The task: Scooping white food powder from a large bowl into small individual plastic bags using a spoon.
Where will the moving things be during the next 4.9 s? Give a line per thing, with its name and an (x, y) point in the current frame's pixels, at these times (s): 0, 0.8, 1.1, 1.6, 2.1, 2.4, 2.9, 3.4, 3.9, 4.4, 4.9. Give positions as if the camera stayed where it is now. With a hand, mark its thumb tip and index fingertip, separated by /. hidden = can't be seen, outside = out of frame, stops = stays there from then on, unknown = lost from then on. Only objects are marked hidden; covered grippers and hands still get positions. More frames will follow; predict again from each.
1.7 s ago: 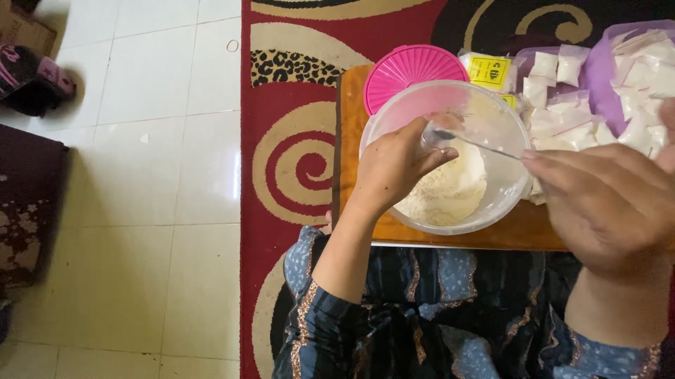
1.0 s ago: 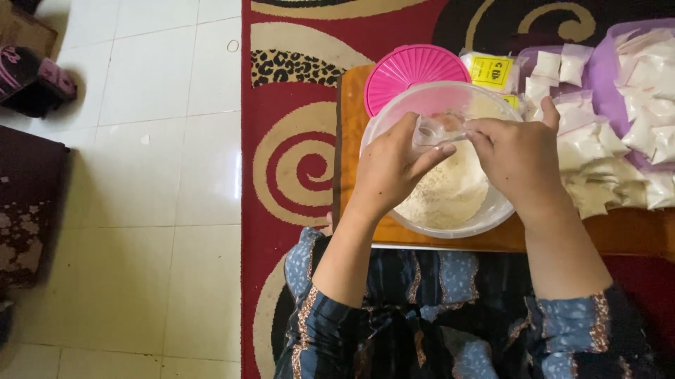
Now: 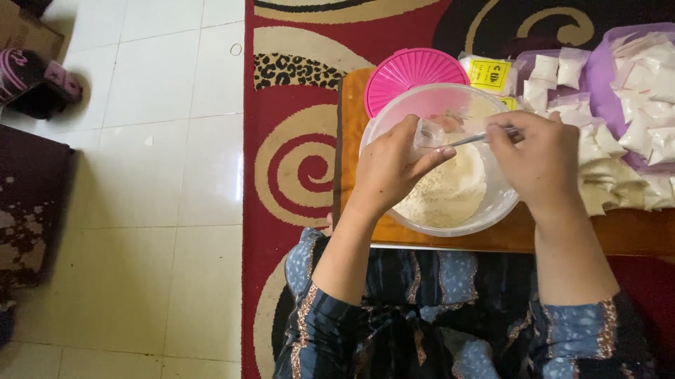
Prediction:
long metal spoon: (471, 139) (498, 150) (498, 148) (465, 138) (462, 150) (465, 145) (527, 129) (517, 140) (505, 148) (460, 143) (460, 148)
small clear plastic bag: (428, 136) (438, 148) (433, 140) (421, 129) (422, 130) (424, 132) (436, 147) (438, 150) (430, 141) (418, 133) (416, 130)
left hand: (453, 154)/(417, 144) (447, 171)/(431, 140) (449, 162)/(427, 138) (439, 142)/(420, 121) (445, 147)/(421, 129) (448, 148)/(419, 134) (450, 168)/(433, 126) (450, 172)/(424, 145) (450, 162)/(431, 133) (441, 148)/(425, 131) (441, 147)/(418, 132)
right hand: (493, 128)/(492, 122) (539, 149)/(546, 145) (550, 171)/(552, 159) (480, 132)/(480, 123) (474, 139)/(474, 135) (480, 133)/(479, 135) (579, 113)/(581, 105) (574, 129)/(575, 117) (560, 169)/(561, 156) (472, 140)/(471, 133) (472, 140)/(470, 140)

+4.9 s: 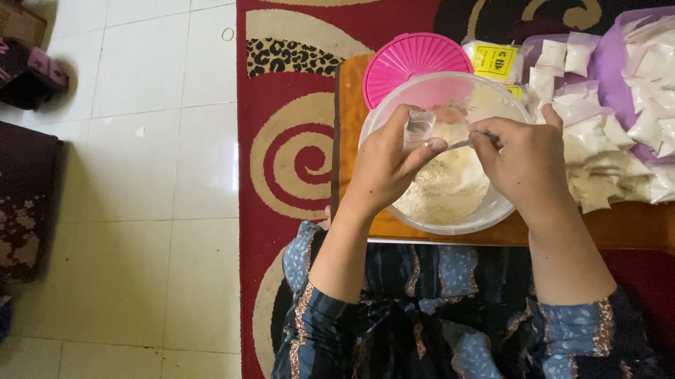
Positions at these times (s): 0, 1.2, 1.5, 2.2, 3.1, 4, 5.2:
long metal spoon: (464, 143) (492, 154) (553, 114) (463, 145) (562, 115) (475, 142) (545, 122)
small clear plastic bag: (419, 126) (436, 141) (430, 133) (428, 128) (438, 138) (426, 130) (440, 137)
left hand: (446, 145)/(421, 127) (452, 163)/(435, 127) (446, 148)/(428, 129) (451, 148)/(423, 114) (450, 159)/(421, 127) (438, 139)/(424, 125) (456, 159)/(424, 134)
right hand: (478, 134)/(475, 134) (534, 158)/(532, 169) (627, 133)/(635, 132) (473, 138)/(473, 132) (641, 98)/(645, 88) (493, 131)/(490, 123) (619, 111)/(616, 95)

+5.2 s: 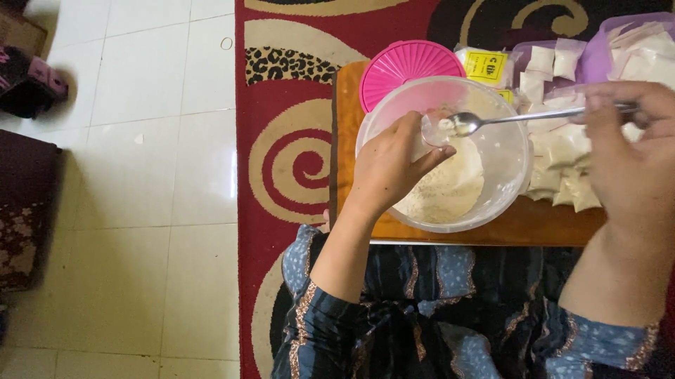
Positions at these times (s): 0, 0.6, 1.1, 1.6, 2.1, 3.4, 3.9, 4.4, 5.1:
long metal spoon: (532, 116) (499, 133) (463, 146) (470, 144) (552, 107) (455, 145) (471, 140) (555, 111) (486, 152)
small clear plastic bag: (435, 132) (428, 131) (424, 126) (426, 128) (434, 137) (416, 126) (417, 127) (431, 137) (426, 137)
right hand: (598, 104)/(595, 89) (556, 143)/(559, 133) (476, 135)/(475, 135) (495, 128)/(492, 123) (625, 90)/(623, 84) (463, 141)/(465, 133) (495, 125)/(494, 123) (628, 98)/(628, 93) (534, 162)/(529, 171)

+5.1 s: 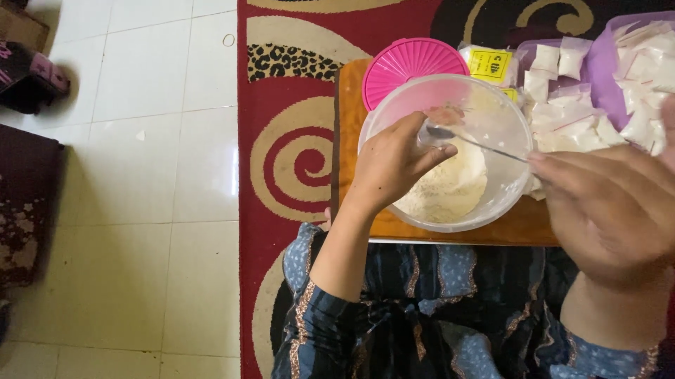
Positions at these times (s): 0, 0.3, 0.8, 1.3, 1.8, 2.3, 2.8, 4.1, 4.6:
long metal spoon: (491, 149) (530, 116) (459, 144) (476, 138) (561, 109) (487, 152) (542, 120) (537, 126) (503, 143)
left hand: (451, 152)/(428, 134) (431, 133)/(424, 116) (451, 148)/(420, 115) (451, 148)/(422, 116) (453, 159)/(424, 131) (453, 161)/(431, 126) (443, 141)/(427, 122) (454, 160)/(421, 138) (452, 169)/(431, 136)
right hand: (540, 160)/(536, 169) (587, 113)/(590, 109) (465, 143)/(467, 133) (498, 126)/(499, 113) (637, 96)/(637, 88) (516, 145)/(519, 158) (611, 139)/(617, 128) (602, 116)/(604, 100) (551, 139)/(557, 129)

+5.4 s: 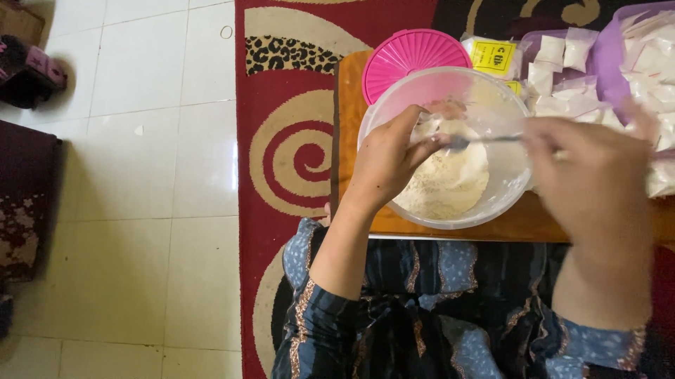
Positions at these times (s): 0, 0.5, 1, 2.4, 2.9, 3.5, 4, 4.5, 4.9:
long metal spoon: (498, 139) (477, 154) (544, 127) (485, 138) (462, 148) (552, 118) (489, 145) (525, 137) (463, 162)
left hand: (446, 144)/(429, 126) (456, 152)/(425, 131) (457, 158)/(426, 130) (452, 149)/(421, 128) (451, 149)/(422, 122) (455, 155)/(425, 127) (453, 157)/(429, 125) (432, 154)/(424, 112) (436, 150)/(425, 107)
right hand: (540, 124)/(530, 131) (504, 139)/(499, 134) (611, 110)/(615, 96) (512, 124)/(506, 124) (478, 140)/(476, 135) (628, 103)/(632, 94) (533, 135)/(536, 143) (563, 130)/(554, 129) (474, 152)/(466, 156)

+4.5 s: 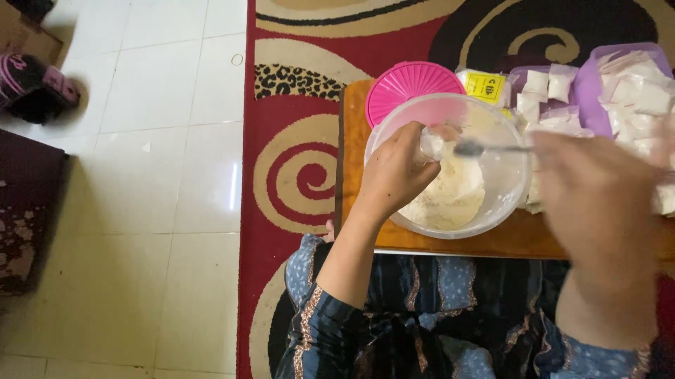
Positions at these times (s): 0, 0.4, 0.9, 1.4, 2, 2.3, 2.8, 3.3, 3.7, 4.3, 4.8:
long metal spoon: (510, 148) (457, 175) (451, 172) stops
small clear plastic bag: (430, 144) (428, 143) (443, 136) (454, 141) (451, 144) (451, 148) (445, 147) (449, 145) (452, 142) (454, 148) (448, 143)
left hand: (430, 166)/(422, 128) (434, 162)/(423, 124) (452, 156)/(437, 119) (455, 151)/(447, 123) (436, 136)/(435, 133) (434, 137)/(434, 131) (433, 132)/(436, 128) (438, 138)/(444, 133) (446, 142)/(448, 129) (448, 155)/(456, 131) (431, 135)/(418, 121)
right hand: (544, 143)/(536, 143) (468, 167)/(460, 171) (451, 156)/(461, 146) (475, 134)/(473, 143) (466, 135)/(469, 140) (467, 131)/(468, 135) (461, 142)/(467, 132) (462, 147)/(469, 126) (467, 147)/(475, 131) (460, 150)/(466, 137) (465, 143)/(477, 138)

